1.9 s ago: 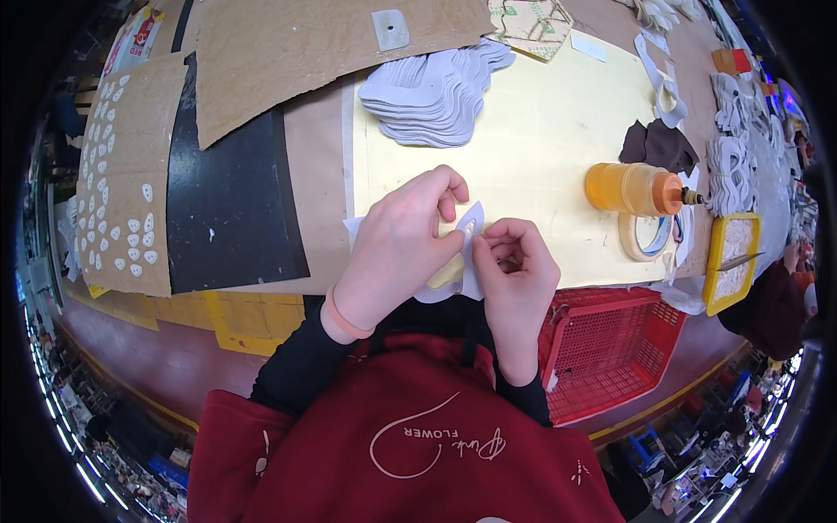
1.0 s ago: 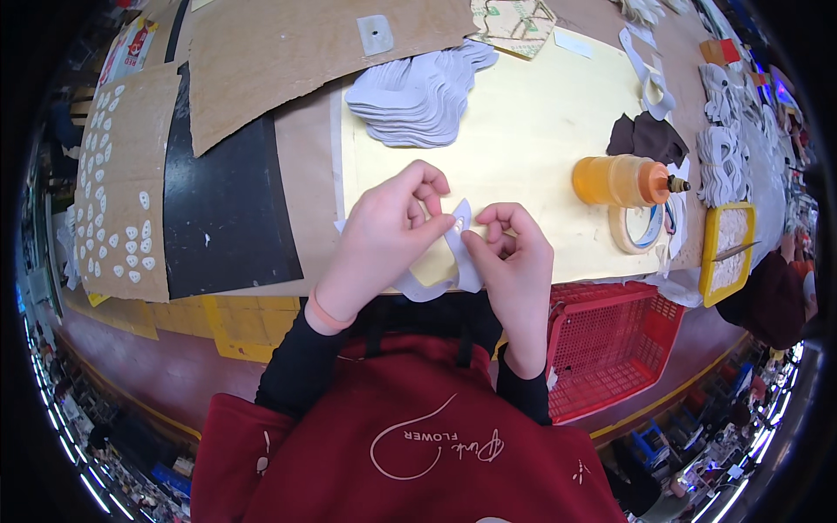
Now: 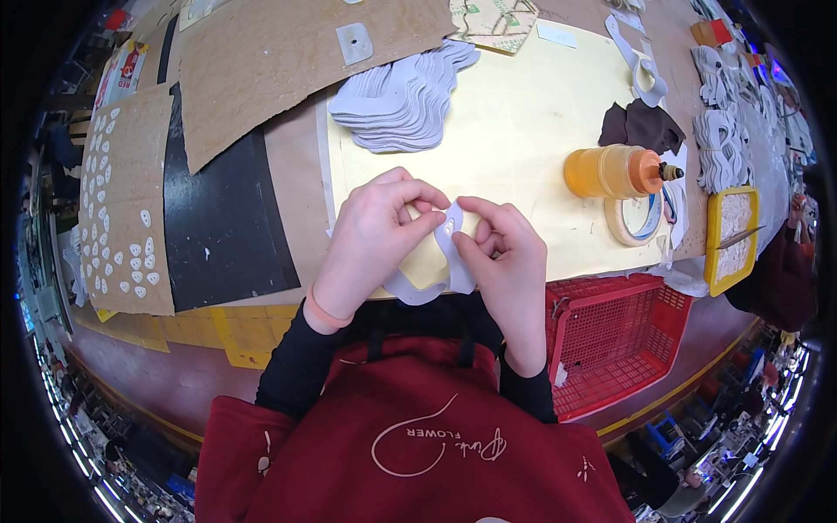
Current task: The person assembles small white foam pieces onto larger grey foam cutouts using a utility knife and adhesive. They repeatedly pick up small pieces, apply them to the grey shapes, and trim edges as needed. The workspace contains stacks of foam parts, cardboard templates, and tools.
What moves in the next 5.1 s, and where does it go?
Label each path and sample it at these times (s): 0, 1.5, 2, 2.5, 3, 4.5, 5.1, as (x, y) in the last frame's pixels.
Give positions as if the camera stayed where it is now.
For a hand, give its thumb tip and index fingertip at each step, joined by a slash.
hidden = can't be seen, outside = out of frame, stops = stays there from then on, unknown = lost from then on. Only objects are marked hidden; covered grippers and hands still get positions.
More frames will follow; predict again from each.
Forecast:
grey curved foam cutout: (430, 293) (436, 291) (435, 291) (433, 290) (430, 287) (420, 255) (430, 257)
pink and blue thread snips: (668, 207) (668, 207) (668, 207) (668, 207) (668, 207) (668, 207) (664, 186)
small white foam piece: (450, 225) (454, 225) (453, 225) (452, 224) (446, 222) (436, 201) (441, 211)
left hand: (438, 219)/(441, 205) (443, 216)/(438, 210) (443, 218)/(437, 208) (442, 216)/(437, 208) (441, 208)/(432, 202) (427, 203)/(422, 180) (433, 204)/(445, 182)
right hand: (460, 238)/(461, 203) (468, 227)/(467, 220) (467, 217)/(473, 222) (464, 215)/(470, 218) (460, 211)/(463, 215) (452, 195)/(457, 195) (663, 179)/(664, 161)

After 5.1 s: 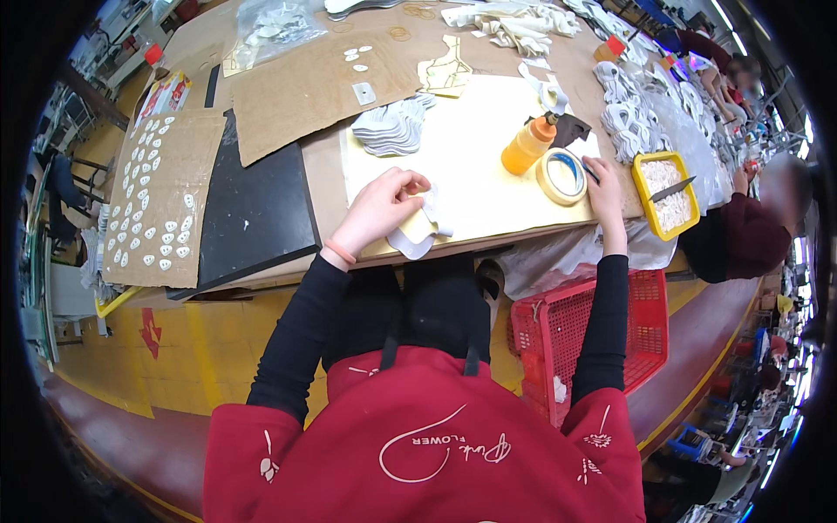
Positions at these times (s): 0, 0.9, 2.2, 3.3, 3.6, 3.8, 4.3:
pink and blue thread snips: (591, 174) (463, 212) (455, 203) (443, 199) (454, 203) (455, 202) (440, 197)
left hand: (417, 202)/(424, 188) (408, 227)/(421, 209) (412, 236)/(426, 214) stops
right hand: (589, 169)/(587, 156) (455, 227)/(453, 211) stops

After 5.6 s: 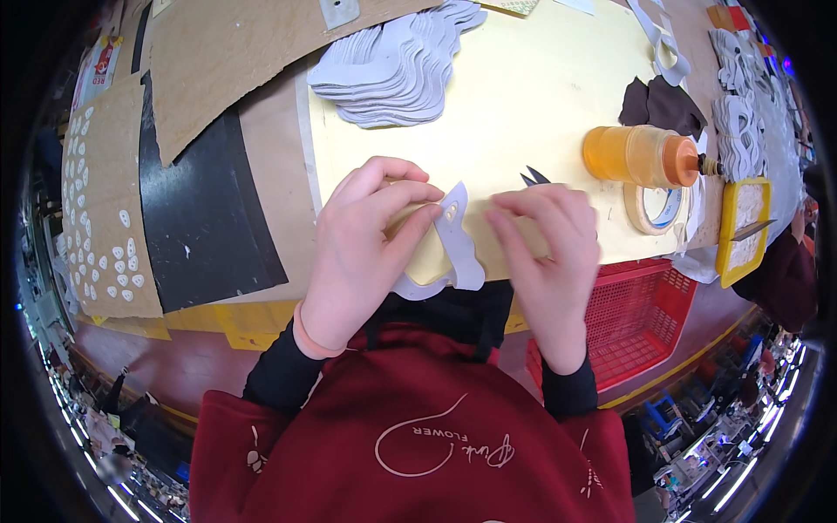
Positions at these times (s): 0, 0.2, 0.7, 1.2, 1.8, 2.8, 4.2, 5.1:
grey curved foam cutout: (434, 286) (436, 285) (434, 281) (431, 283) (431, 281) (437, 278) (439, 289) (454, 299)
left hand: (432, 213)/(430, 196) (436, 207)/(434, 198) (438, 207)/(437, 200) (442, 201)/(438, 188) (441, 212)/(450, 174) (434, 223)/(449, 181) (443, 231)/(439, 198) (467, 252)/(466, 238)
right hand: (496, 215)/(505, 198) (469, 214)/(481, 217) (469, 214)/(480, 226) (467, 206)/(477, 218) (470, 216)/(481, 225) (467, 241)/(486, 261) (494, 229)/(496, 223) (477, 241)/(484, 231)

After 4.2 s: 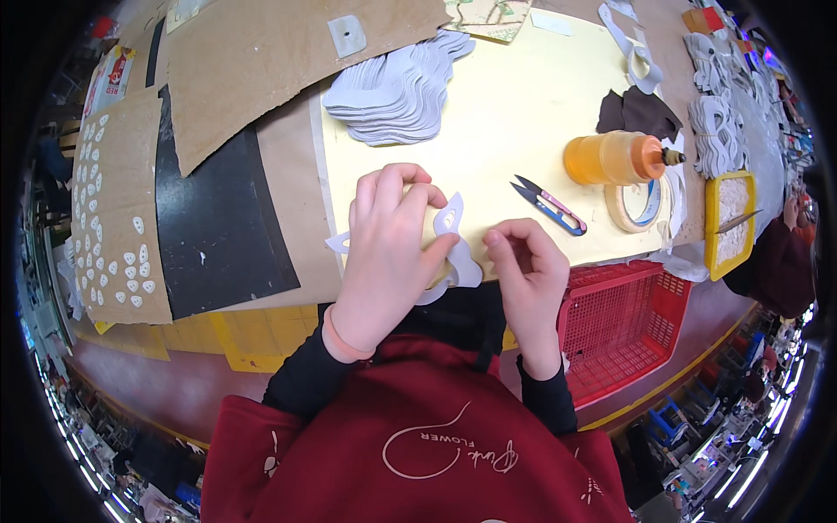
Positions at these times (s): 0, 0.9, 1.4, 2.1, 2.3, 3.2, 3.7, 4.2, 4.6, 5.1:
grey curved foam cutout: (442, 285) (454, 276) (388, 255) (422, 293) stops
small white foam piece: (449, 220) hidden hidden (493, 205) stops
left hand: (442, 238)/(438, 208) (465, 255)/(464, 242) (507, 271)/(487, 267) (175, 277)/(150, 277) (183, 276)/(154, 277) (185, 274)/(157, 275) (175, 275)/(154, 278) (163, 284)/(152, 275) (156, 283)/(150, 284) (153, 289)/(152, 292)
right hand: (488, 234)/(490, 229) (473, 245)/(479, 236) (498, 249)/(511, 259) (523, 174)/(534, 139) (517, 198)/(521, 155) (477, 240)/(466, 220) (474, 242)/(465, 222) (443, 266)/(429, 246) (400, 301)/(379, 291) (421, 289)/(404, 280)

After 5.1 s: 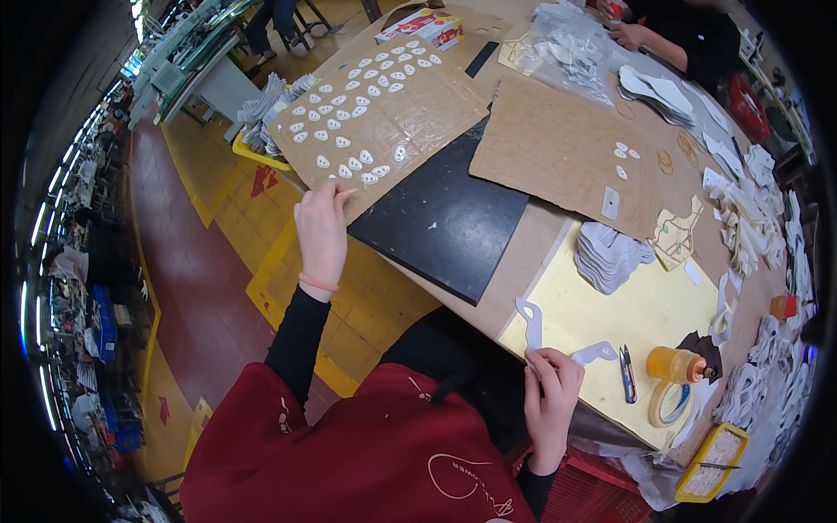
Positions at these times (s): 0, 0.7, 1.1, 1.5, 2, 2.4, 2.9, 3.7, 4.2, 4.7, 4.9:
grey curved foam cutout: (535, 341) (535, 341) (535, 341) (535, 341) (535, 341) (535, 341) (535, 341) (534, 370) stops
small white foam piece: (351, 191) (521, 265) (559, 323) (553, 323) (548, 323) (553, 322) (549, 322) (560, 319) stops
left hand: (346, 190)/(340, 190) (498, 260)/(496, 247) (552, 314)/(585, 287) (559, 310)/(583, 290) (537, 306)/(545, 294) (539, 328)/(553, 311) (551, 314)/(542, 308) (517, 320)/(525, 303) (532, 340)/(536, 331) (536, 337)/(538, 329) (541, 335)/(545, 324)
right hand: (528, 369)/(530, 355) (546, 372)/(555, 354) (549, 363)/(561, 344) (546, 351)/(560, 330) (536, 357)/(552, 335) (548, 349)/(560, 330) (542, 355)/(558, 328) (549, 347)/(566, 318) (553, 345)/(566, 315) (558, 347)/(573, 322) (544, 352)/(555, 330)

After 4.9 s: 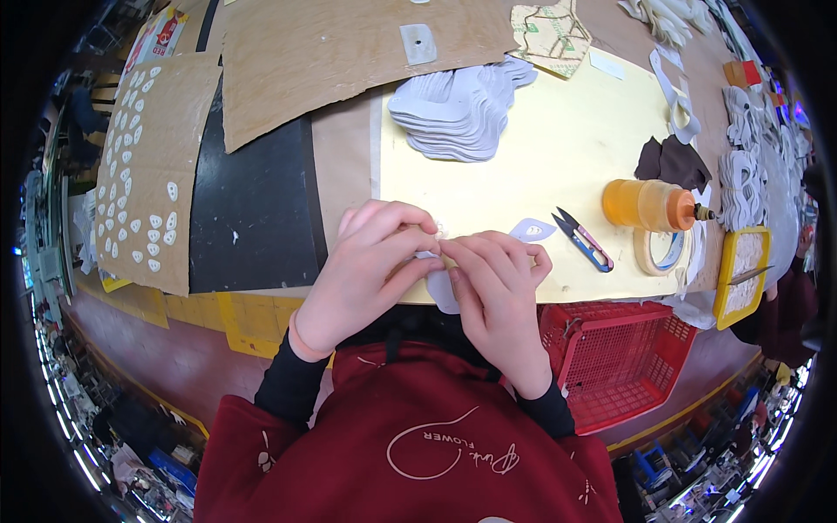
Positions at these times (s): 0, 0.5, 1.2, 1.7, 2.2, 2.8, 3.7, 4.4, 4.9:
left hand: (432, 263)/(429, 247) (417, 233)/(418, 208) (428, 227)/(427, 206) (421, 232)/(420, 215) (431, 219)/(429, 209) (423, 246)/(431, 241) (427, 248)/(420, 238) (427, 247)/(421, 232) (423, 243)/(421, 229)
right hand: (454, 276)/(448, 246) (442, 277)/(446, 260) (441, 277)/(445, 253) (447, 280)/(458, 238) (440, 278)/(443, 260) (454, 266)/(465, 249) (457, 245)/(458, 234) stops

